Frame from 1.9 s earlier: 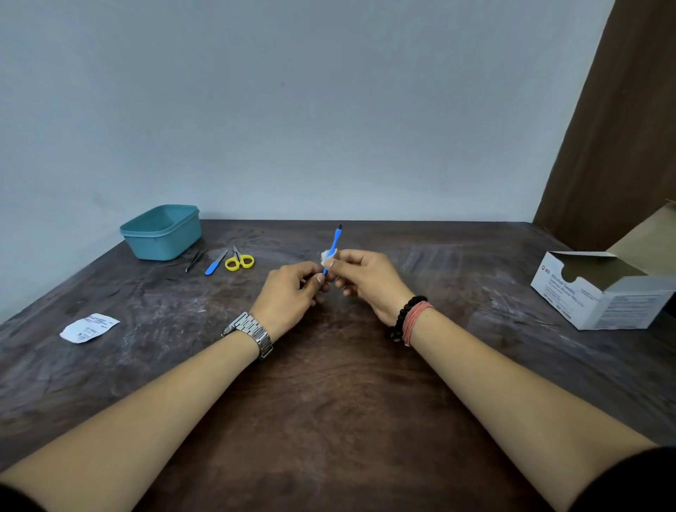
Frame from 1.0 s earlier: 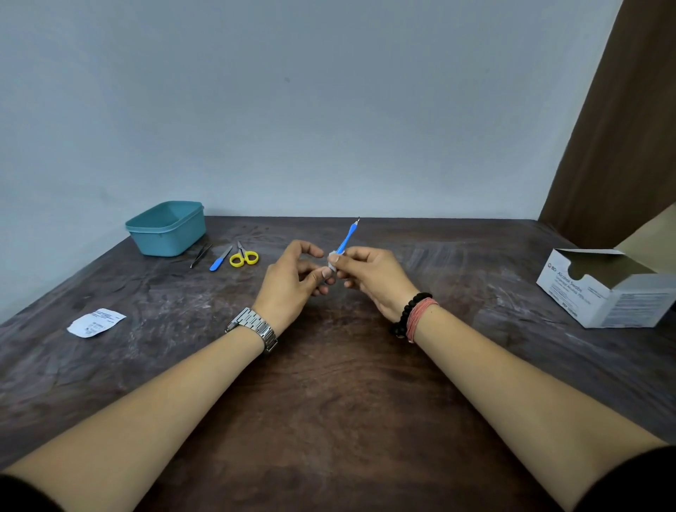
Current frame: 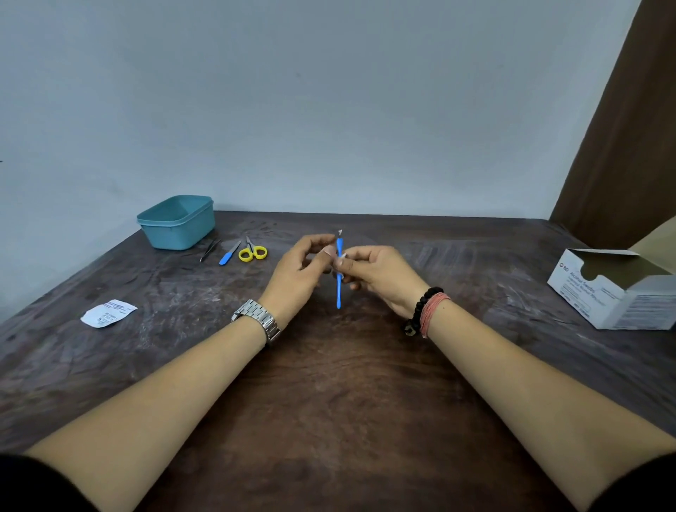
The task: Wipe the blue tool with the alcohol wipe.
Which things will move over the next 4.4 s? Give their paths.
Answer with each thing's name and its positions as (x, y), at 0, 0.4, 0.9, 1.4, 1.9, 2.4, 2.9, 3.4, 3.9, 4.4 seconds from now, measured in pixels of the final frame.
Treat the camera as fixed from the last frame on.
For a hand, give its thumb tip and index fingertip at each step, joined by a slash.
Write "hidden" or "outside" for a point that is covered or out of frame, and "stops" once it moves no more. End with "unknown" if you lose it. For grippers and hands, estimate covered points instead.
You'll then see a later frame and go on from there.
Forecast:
blue cuticle tool with metal tip: (339, 271) (321, 264) (317, 261) (314, 256) (313, 254) (315, 252) (316, 252) (316, 257) (330, 264) (336, 269)
white alcohol wipe: (339, 262) (329, 273) (328, 274) (330, 272) (331, 270) (331, 268) (331, 269) (329, 273) (336, 276) (338, 275)
left hand: (329, 249)/(337, 240) (310, 238)/(316, 235) (305, 235)/(307, 237) (303, 233)/(301, 238) (304, 233)/(301, 240) (303, 235)/(306, 233) (305, 234)/(309, 229) (301, 236)/(308, 226) (318, 242)/(326, 233) (328, 245)/(333, 245)
right hand: (332, 262)/(331, 267) (322, 277)/(323, 282) (322, 275)/(320, 279) (325, 274)/(322, 276) (327, 273)/(323, 274) (329, 272)/(325, 271) (328, 274)/(324, 272) (333, 266)/(323, 272) (332, 266)/(324, 270) (334, 265)/(323, 265)

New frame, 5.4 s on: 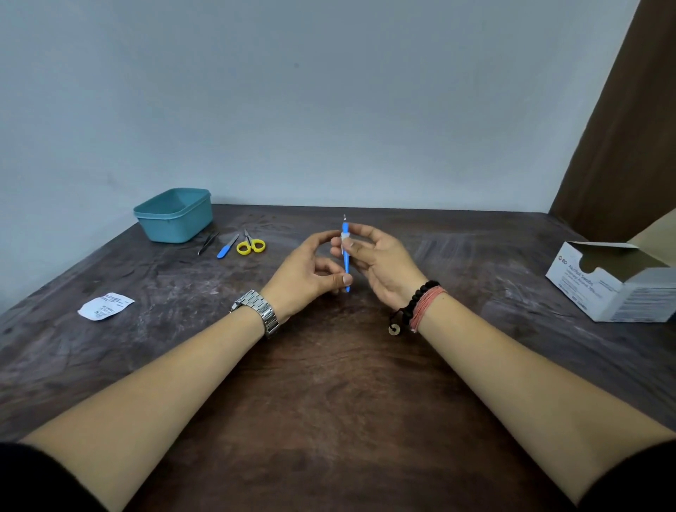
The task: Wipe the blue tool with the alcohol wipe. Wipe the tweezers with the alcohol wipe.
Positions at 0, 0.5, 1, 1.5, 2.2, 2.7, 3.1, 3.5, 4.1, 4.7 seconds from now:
blue cuticle tool with metal tip: (346, 257) (347, 257) (359, 254) (349, 252) (353, 247) (342, 278) (296, 239) (190, 185) hidden hidden
white alcohol wipe: (345, 238) (346, 238) (366, 218) (381, 219) (364, 222) (329, 256) (324, 270) stops
left hand: (352, 279)/(341, 236) (352, 281)/(340, 233) (354, 284)/(348, 240) (351, 279)/(345, 265) (342, 266)/(351, 265) (325, 242)/(330, 243) (269, 212)/(272, 212) (178, 192)/(176, 188) (174, 197)/(170, 194) (213, 217)/(215, 217)
right hand: (345, 240)/(345, 225) (345, 241)/(346, 226) (363, 223)/(365, 210) (380, 220)/(382, 211) (357, 227)/(352, 219) (325, 259)/(333, 249) (327, 280)/(322, 272) stops

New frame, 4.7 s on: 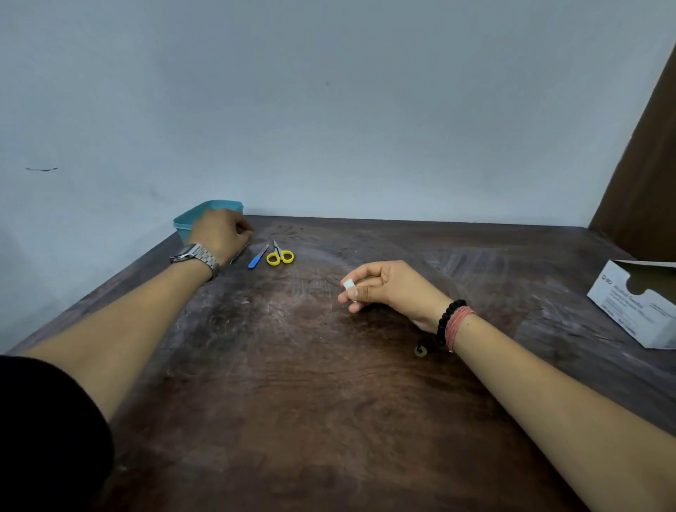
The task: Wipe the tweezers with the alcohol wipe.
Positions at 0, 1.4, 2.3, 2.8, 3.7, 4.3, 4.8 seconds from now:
white alcohol wipe: (350, 285) (384, 247) (381, 249) (396, 241) (377, 248) (385, 239) (387, 241)
metal tweezers: (238, 255) (375, 248) (380, 251) stops
left hand: (246, 229)/(247, 229) (357, 269)/(358, 260) (363, 270)/(360, 262) (367, 271)/(360, 264) (361, 269)/(357, 263) (359, 269)/(354, 262) (365, 267)/(368, 259)
right hand: (350, 293)/(346, 287) (383, 253)/(379, 246) (378, 254)/(371, 250) (390, 243)/(386, 242) (379, 256)/(375, 251) (385, 249)/(377, 242) (380, 247)/(379, 246)

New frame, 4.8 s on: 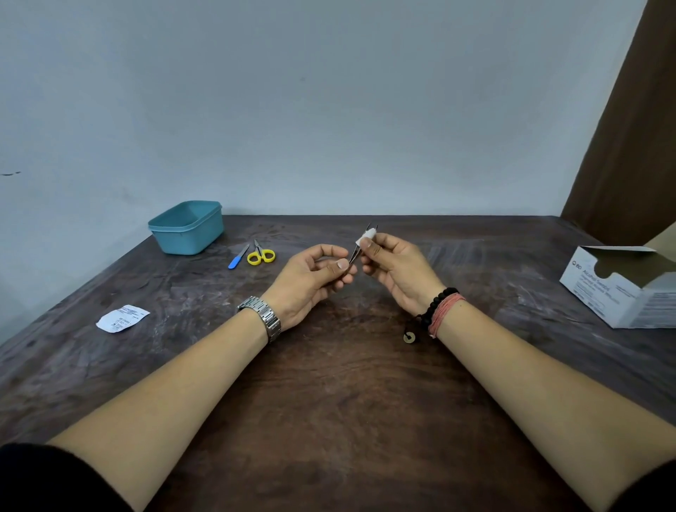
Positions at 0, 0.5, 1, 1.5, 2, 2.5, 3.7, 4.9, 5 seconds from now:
white alcohol wipe: (367, 236) (374, 230) (357, 245) (363, 240) (369, 233) (375, 232) (357, 249) (363, 238) (367, 235)
right hand: (360, 243)/(359, 241) (368, 237)/(363, 234) (353, 254)/(346, 249) (357, 249)/(357, 244) (364, 239)/(366, 236) (368, 239)/(370, 236) (351, 256)/(346, 254) (359, 241)/(356, 240) (363, 237)/(361, 237)

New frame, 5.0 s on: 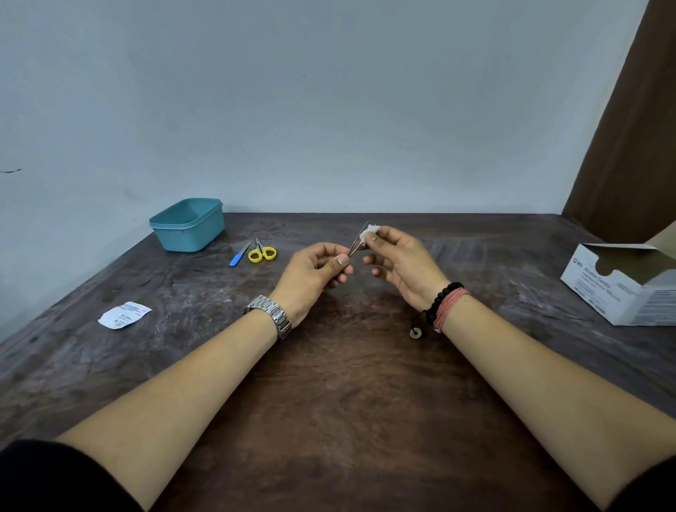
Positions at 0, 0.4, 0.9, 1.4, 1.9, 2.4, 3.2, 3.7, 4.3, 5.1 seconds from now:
white alcohol wipe: (369, 232) (364, 239) (371, 229) (360, 242) (355, 240) (361, 243) (384, 228) (357, 247) (341, 263) (346, 251)
metal tweezers: (358, 241) (359, 241) (358, 244) (357, 240) (357, 240) (361, 242) (359, 246) (355, 247) (339, 278) (343, 266)
left hand: (346, 257)/(350, 254) (346, 258)/(350, 256) (347, 257)/(350, 257) (347, 258)/(347, 255) (349, 261)/(346, 258) (351, 261)/(349, 259) (345, 262)/(346, 255) (348, 266)/(339, 254) (338, 252)/(344, 247) (334, 246)/(338, 242)
right hand: (365, 235)/(363, 234) (358, 243)/(356, 243) (367, 233)/(366, 231) (356, 247)/(358, 243) (358, 246)/(355, 241) (358, 244)/(352, 244) (384, 231)/(383, 229) (355, 252)/(356, 246) (337, 265)/(334, 268) (349, 257)/(345, 254)

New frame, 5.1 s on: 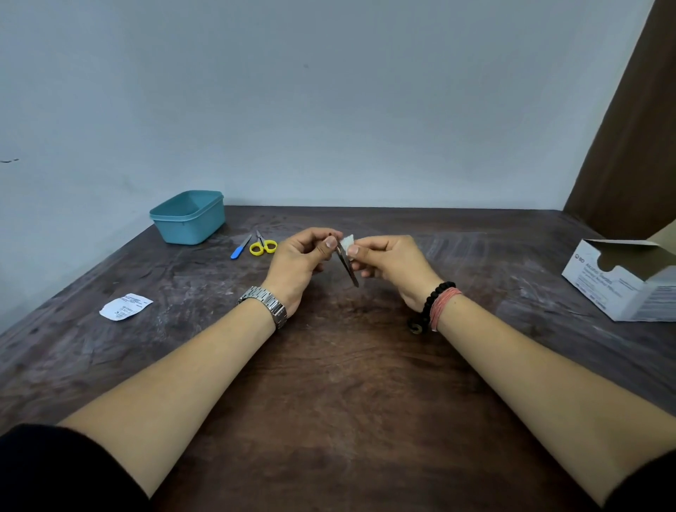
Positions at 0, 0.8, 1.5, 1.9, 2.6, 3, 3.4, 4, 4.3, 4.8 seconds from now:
white alcohol wipe: (348, 244) (341, 263) (341, 252) (348, 248) (342, 256) (345, 252) (346, 245) (346, 254) (347, 264) (346, 258)
metal tweezers: (344, 260) (338, 258) (339, 258) (350, 255) (335, 245) (341, 250) (342, 258) (348, 264) (342, 258) (339, 253)
left hand: (336, 239)/(340, 235) (336, 236)/(341, 231) (333, 234)/(342, 228) (339, 236)/(340, 231) (325, 230)/(326, 227) (331, 233)/(333, 232) (333, 240)/(338, 235) (335, 244)/(337, 244) (329, 241)/(330, 241) (329, 235)/(330, 236)
right hand: (351, 250)/(346, 247) (339, 262)/(339, 265) (339, 259)/(333, 262) (347, 247)/(343, 247) (342, 262)/(338, 263) (343, 258)/(339, 260) (346, 252)/(349, 243) (343, 258)/(348, 252) (344, 267)/(350, 263) (344, 262)/(350, 260)

